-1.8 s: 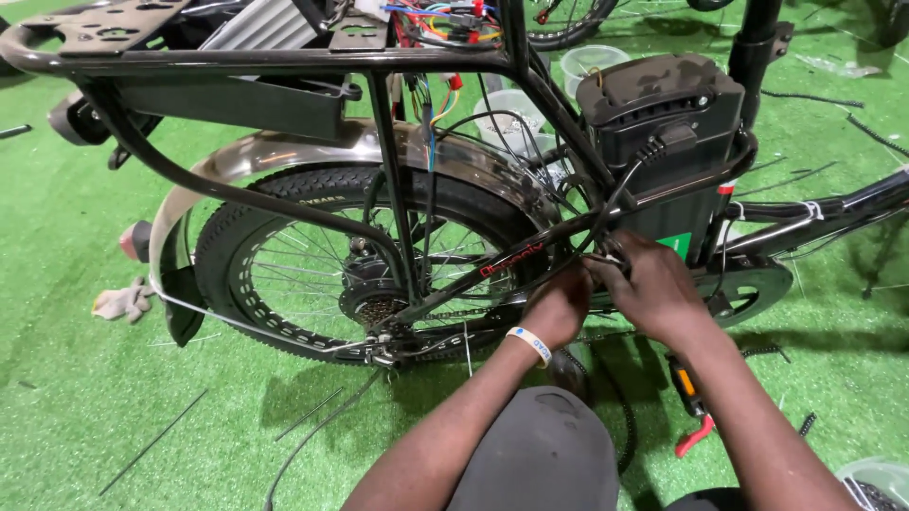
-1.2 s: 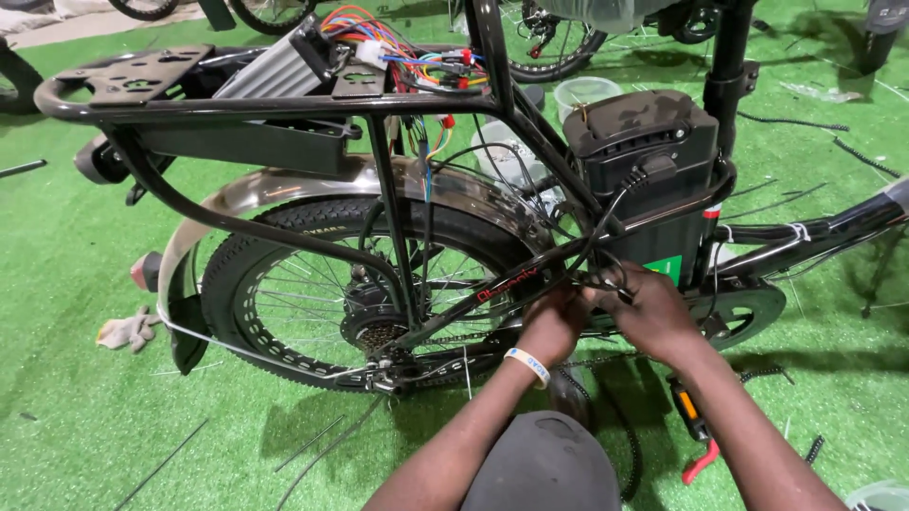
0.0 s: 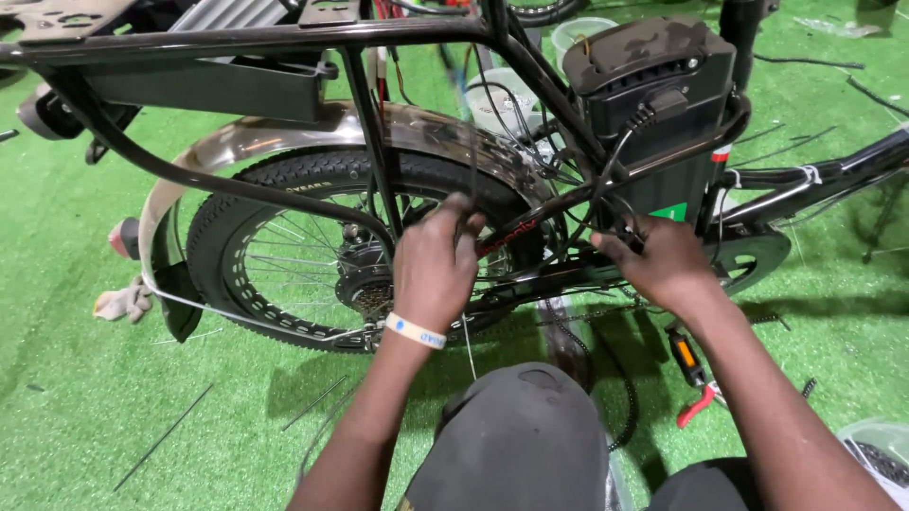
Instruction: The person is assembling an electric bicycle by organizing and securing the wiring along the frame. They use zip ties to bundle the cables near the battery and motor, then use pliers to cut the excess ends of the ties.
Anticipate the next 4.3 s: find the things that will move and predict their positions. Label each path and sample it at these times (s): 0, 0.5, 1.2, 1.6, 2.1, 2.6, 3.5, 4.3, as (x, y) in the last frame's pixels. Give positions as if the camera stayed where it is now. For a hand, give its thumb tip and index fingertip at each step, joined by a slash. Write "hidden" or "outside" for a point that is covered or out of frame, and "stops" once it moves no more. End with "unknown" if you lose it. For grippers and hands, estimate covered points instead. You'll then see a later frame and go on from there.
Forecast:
black controller cable with coloured wires: (472, 192) (527, 157) (500, 205) (518, 175) (457, 215) (473, 216) stops
black motor cable with plug: (318, 433) (318, 433) (318, 433) (318, 433) (318, 433) (318, 433) (409, 374) (436, 298)
white zip tie: hidden hidden (600, 229) (601, 227) (595, 240) (638, 226) (677, 224) (527, 256)
left hand: (473, 222)/(476, 221) (526, 172)/(537, 159) (514, 220)/(509, 242) (528, 184)/(533, 201) (467, 247)/(466, 228) (521, 342)/(525, 332) (425, 402)/(400, 369) (458, 289)/(473, 288)
right hand: (604, 250)/(618, 257) (609, 259)/(618, 260) (611, 234)/(618, 241) (613, 245)/(622, 252) (607, 258)/(613, 248) (610, 244)/(621, 243) (654, 222)/(662, 257) (524, 272)/(526, 256)

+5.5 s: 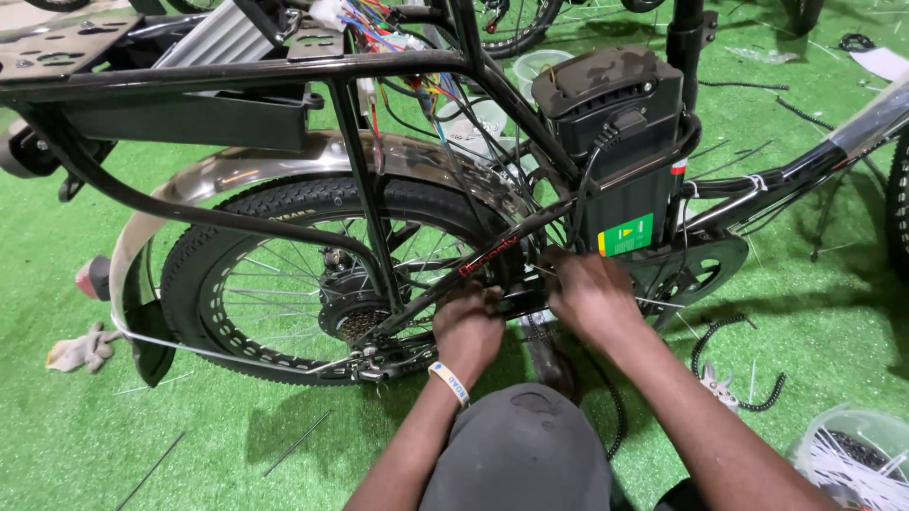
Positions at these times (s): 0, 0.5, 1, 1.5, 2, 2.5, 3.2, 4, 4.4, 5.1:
black controller cable with coloured wires: (486, 248) (477, 243) (482, 244) (491, 238) (502, 244) (512, 247) (501, 257) (533, 281) (542, 294) (532, 296)
black motor cable with plug: (472, 301) (459, 304) (457, 304) (446, 320) (431, 344) (406, 383) stops
white zip tie: (545, 270) (542, 269) (525, 271) (518, 276) (536, 247) (543, 238) (553, 253) (561, 266) (578, 301) (559, 300)
left hand: (491, 310)/(489, 309) (477, 313)/(474, 327) (495, 288)/(499, 290) (479, 308)/(495, 282) (470, 240)/(478, 234) (490, 252)/(488, 259) (496, 263)/(493, 222) (528, 294)/(521, 285) (521, 307)/(529, 297) (515, 307)/(519, 284)
right hand: (556, 283)/(558, 278) (542, 281)/(531, 264) (525, 284)/(515, 268) (519, 286)/(511, 265) (521, 248)/(514, 254) (520, 241)/(516, 246) (507, 259)/(496, 301) (543, 266)/(538, 272) (560, 315)/(551, 306) (533, 296)/(538, 290)

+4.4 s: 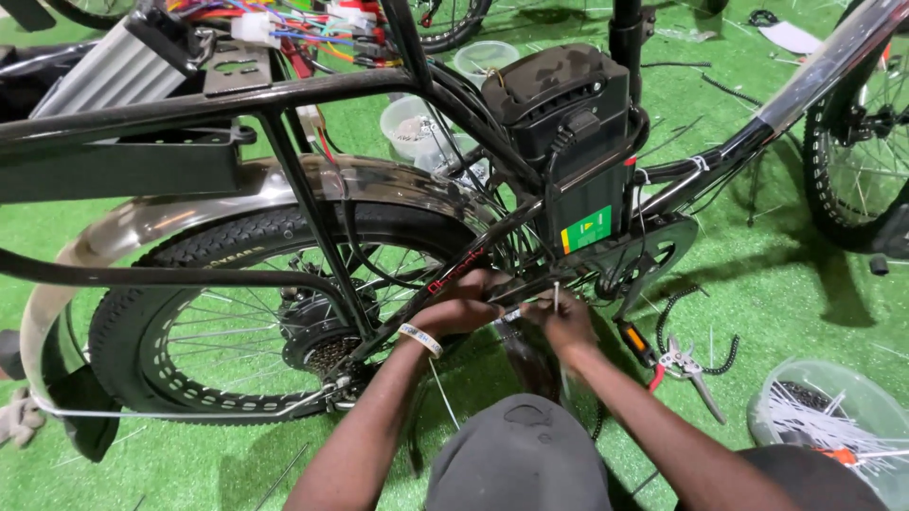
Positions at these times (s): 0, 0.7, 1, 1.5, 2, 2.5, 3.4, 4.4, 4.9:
black controller cable with coloured wires: (520, 295) (510, 297) (515, 305) (549, 329) (510, 345) (510, 345) (566, 295) (559, 320) (562, 329)
black motor cable with plug: (413, 443) (413, 443) hidden hidden hidden (427, 349) hidden hidden (527, 330)
white zip tie: (555, 297) (536, 298) (547, 304) (617, 307) hidden hidden (635, 294) (600, 340) (587, 320)
left hand: (501, 311)/(506, 298) (495, 311)/(495, 286) (472, 333)/(473, 315) (505, 366)/(512, 334) (558, 399)/(566, 391) (576, 411)/(585, 393) (540, 308)/(552, 286) (518, 314)/(557, 319) (537, 315)/(556, 327)
right hand: (539, 313)/(530, 306) (510, 296)/(515, 291) (522, 304)/(523, 304) (583, 294)/(590, 307) (530, 303)/(531, 321) (516, 395)/(527, 367) (597, 293)/(609, 299) (584, 337)/(566, 312) (577, 336)/(568, 324)

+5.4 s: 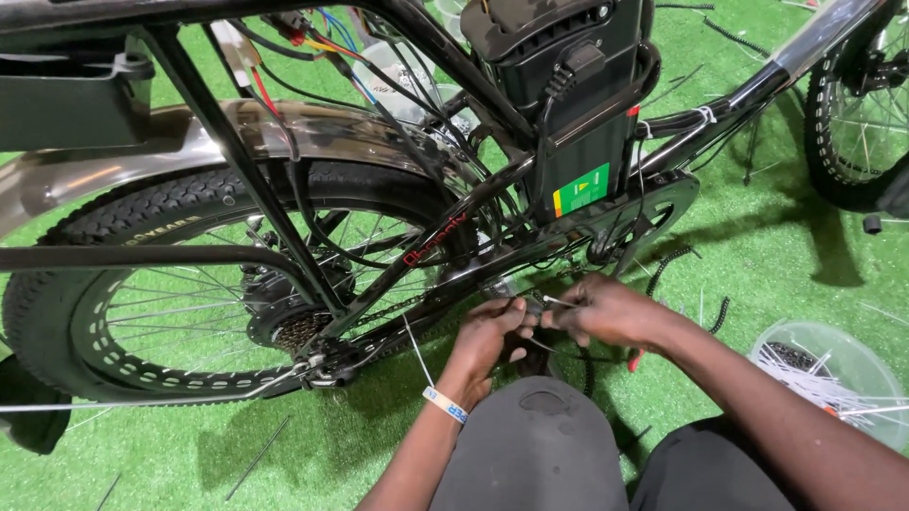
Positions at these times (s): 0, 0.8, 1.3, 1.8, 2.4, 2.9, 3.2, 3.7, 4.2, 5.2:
black controller cable with coloured wires: (543, 307) (537, 308) (549, 280) (537, 289) (536, 289) (533, 302) (541, 315) stops
black motor cable with plug: (520, 335) (507, 315) (523, 314) (519, 324) (511, 312) (499, 318) (492, 309) stops
white zip tie: (558, 301) (556, 297) (574, 267) (556, 275) (549, 287) (559, 306) (567, 321) stops
left hand: (522, 306)/(527, 309) (484, 308)/(485, 298) (474, 300)/(488, 292) (475, 299)/(469, 298) (487, 301)/(490, 301) (496, 310)/(512, 310) (489, 302)/(507, 301) (492, 296)/(506, 301) (496, 306)/(504, 292) (497, 298)/(504, 302)
right hand: (564, 320)/(556, 320) (565, 317)/(567, 311) (571, 289)/(578, 283) (552, 291)/(559, 284) (543, 301)/(553, 291) (545, 307)/(540, 296) (542, 321)/(542, 300) (543, 326)/(550, 302) (547, 325)/(551, 301) (547, 324)/(560, 303)

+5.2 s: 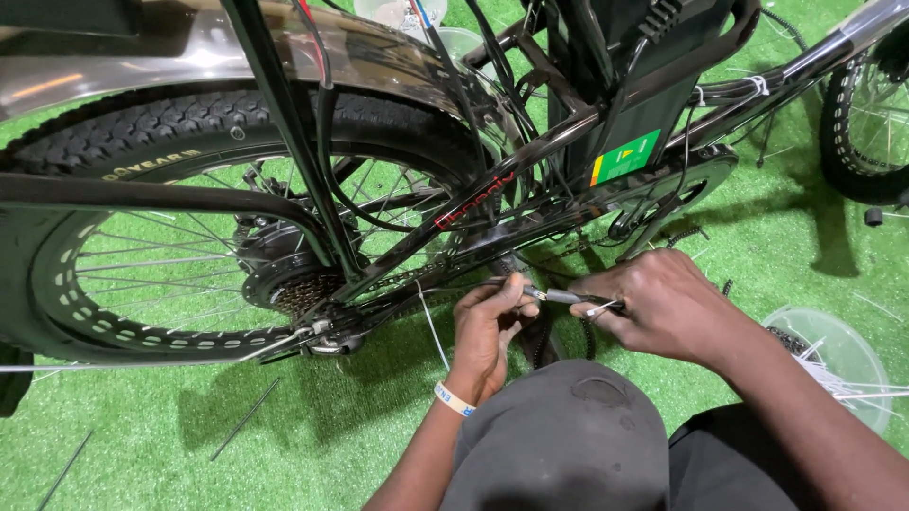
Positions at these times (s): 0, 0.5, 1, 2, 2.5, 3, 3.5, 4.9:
black controller cable with coloured wires: (568, 298) (567, 299) (565, 300) (562, 295) (555, 282) (553, 283) (557, 284) (541, 295)
white zip tie: (601, 308) (598, 308) (593, 309) (593, 298) (592, 289) (589, 276) (598, 280) (581, 305)
left hand: (521, 278)/(524, 282) (527, 272)/(520, 286) (529, 272)/(516, 291) (527, 264)/(514, 290) (505, 267)/(524, 287) (510, 282)/(519, 271) (509, 286)/(513, 288) (496, 301)/(511, 303)
right hand: (576, 309)/(587, 288) (576, 312)/(581, 285) (577, 313)/(583, 287) (581, 303)/(578, 299) (568, 299)/(565, 287) (565, 291)/(559, 279) (576, 298)/(569, 287) (558, 303)/(545, 286)

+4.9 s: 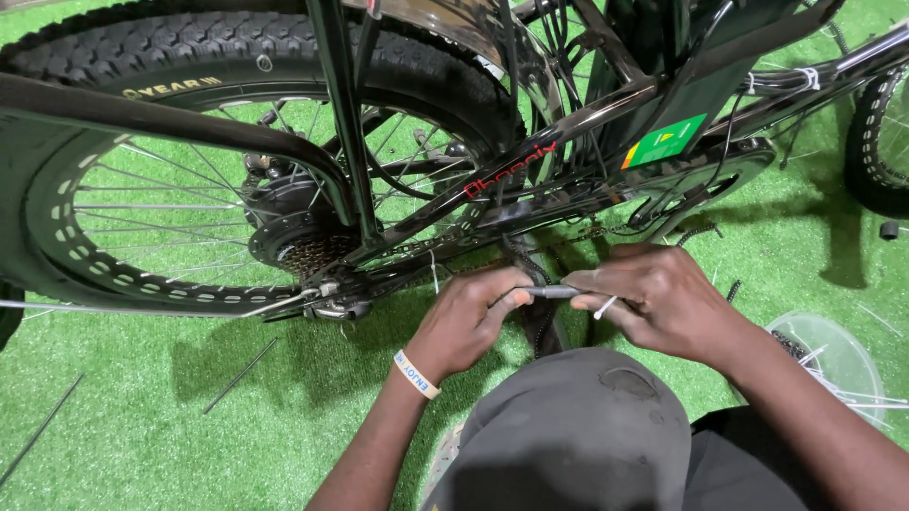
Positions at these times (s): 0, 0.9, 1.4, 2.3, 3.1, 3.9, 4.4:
black controller cable with coloured wires: (562, 292) (559, 292) (559, 296) (558, 298) (555, 294) (550, 301) (545, 300)
white zip tie: (604, 308) (603, 309) (600, 312) (594, 314) (583, 308) (585, 320) (578, 313)
right hand: (580, 303)/(567, 284) (577, 300)/(556, 280) (575, 308)/(560, 289) (579, 305)/(559, 291) (571, 305)/(557, 296) (569, 310)/(550, 301) (561, 309)/(544, 303)

